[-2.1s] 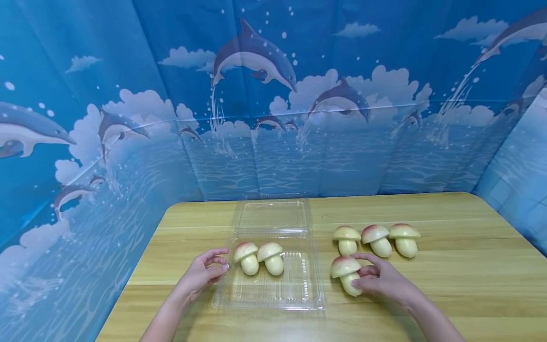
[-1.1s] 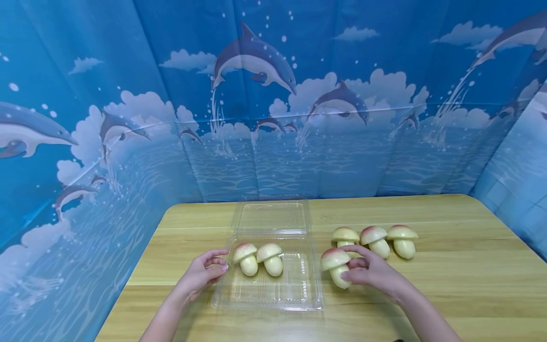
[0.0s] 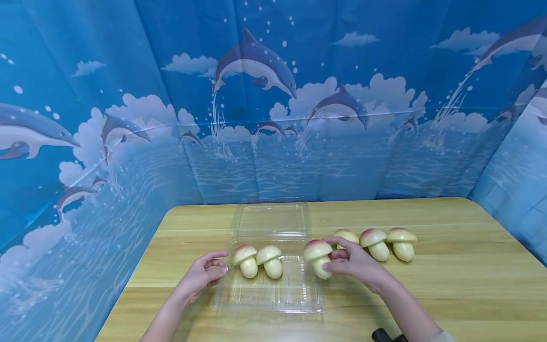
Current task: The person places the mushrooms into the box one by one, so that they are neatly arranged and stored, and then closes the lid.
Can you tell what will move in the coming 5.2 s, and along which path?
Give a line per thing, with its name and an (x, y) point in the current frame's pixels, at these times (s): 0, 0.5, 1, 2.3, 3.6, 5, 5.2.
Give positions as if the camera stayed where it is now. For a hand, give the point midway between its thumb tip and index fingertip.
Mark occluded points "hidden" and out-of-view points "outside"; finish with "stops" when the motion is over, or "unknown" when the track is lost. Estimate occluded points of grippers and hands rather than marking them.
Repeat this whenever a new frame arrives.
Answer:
yellow mushroom with reddish cap: (319, 256) (310, 255) (302, 255) (291, 255) (290, 256) (295, 258) (295, 258)
right hand: (333, 251) (324, 249) (313, 251) (301, 254) (302, 257) (323, 242) (333, 241)

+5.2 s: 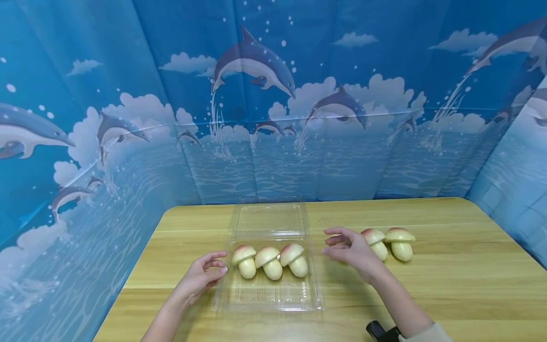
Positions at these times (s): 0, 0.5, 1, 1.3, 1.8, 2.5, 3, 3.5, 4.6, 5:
right hand: (332, 241) (356, 241) (379, 245) (389, 247) (406, 246) (418, 247) (420, 249) (419, 243) (417, 239) (416, 237)

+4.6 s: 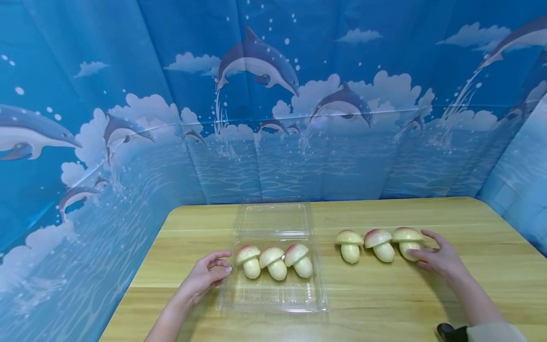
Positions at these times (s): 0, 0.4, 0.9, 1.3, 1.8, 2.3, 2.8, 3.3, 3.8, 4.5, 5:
yellow mushroom with reddish cap: (409, 241) (409, 241) (410, 241) (411, 242) (414, 242) (414, 241) (416, 239) (414, 240) (406, 240) (389, 241) (376, 242)
right hand: (425, 240) (424, 238) (425, 239) (428, 241) (430, 241) (431, 240) (430, 238) (430, 238) (421, 236) (405, 237) (392, 239)

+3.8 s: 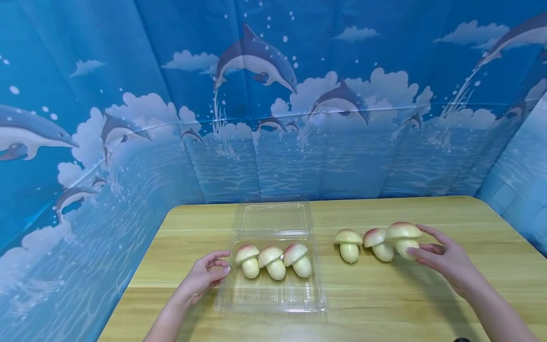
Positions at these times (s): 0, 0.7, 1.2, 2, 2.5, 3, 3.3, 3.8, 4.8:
yellow mushroom with reddish cap: (405, 238) (387, 239) (374, 241) (356, 244) (344, 245) (331, 249) (321, 253) (302, 261) (265, 281)
right hand: (420, 235) (404, 236) (391, 238) (373, 242) (360, 243) (347, 246) (336, 250) (317, 258) (278, 276)

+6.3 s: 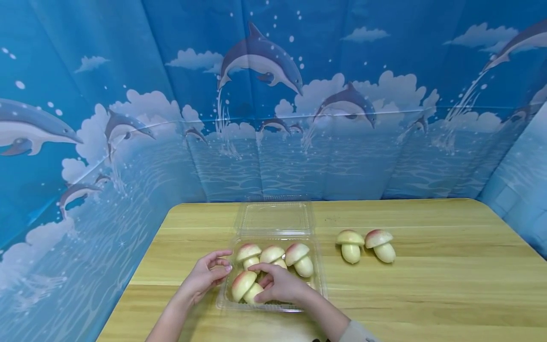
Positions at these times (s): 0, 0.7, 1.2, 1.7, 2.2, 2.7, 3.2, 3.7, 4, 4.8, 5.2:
right hand: (260, 284) (257, 284) (257, 285) (258, 284) (263, 284) (270, 283) (279, 279) (295, 271) (307, 267) (348, 257) (369, 254)

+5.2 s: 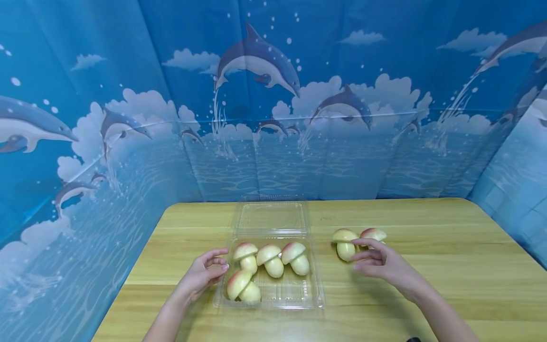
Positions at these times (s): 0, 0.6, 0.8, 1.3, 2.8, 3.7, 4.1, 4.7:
right hand: (364, 253) (386, 248) (391, 247) (396, 246) (393, 244) stops

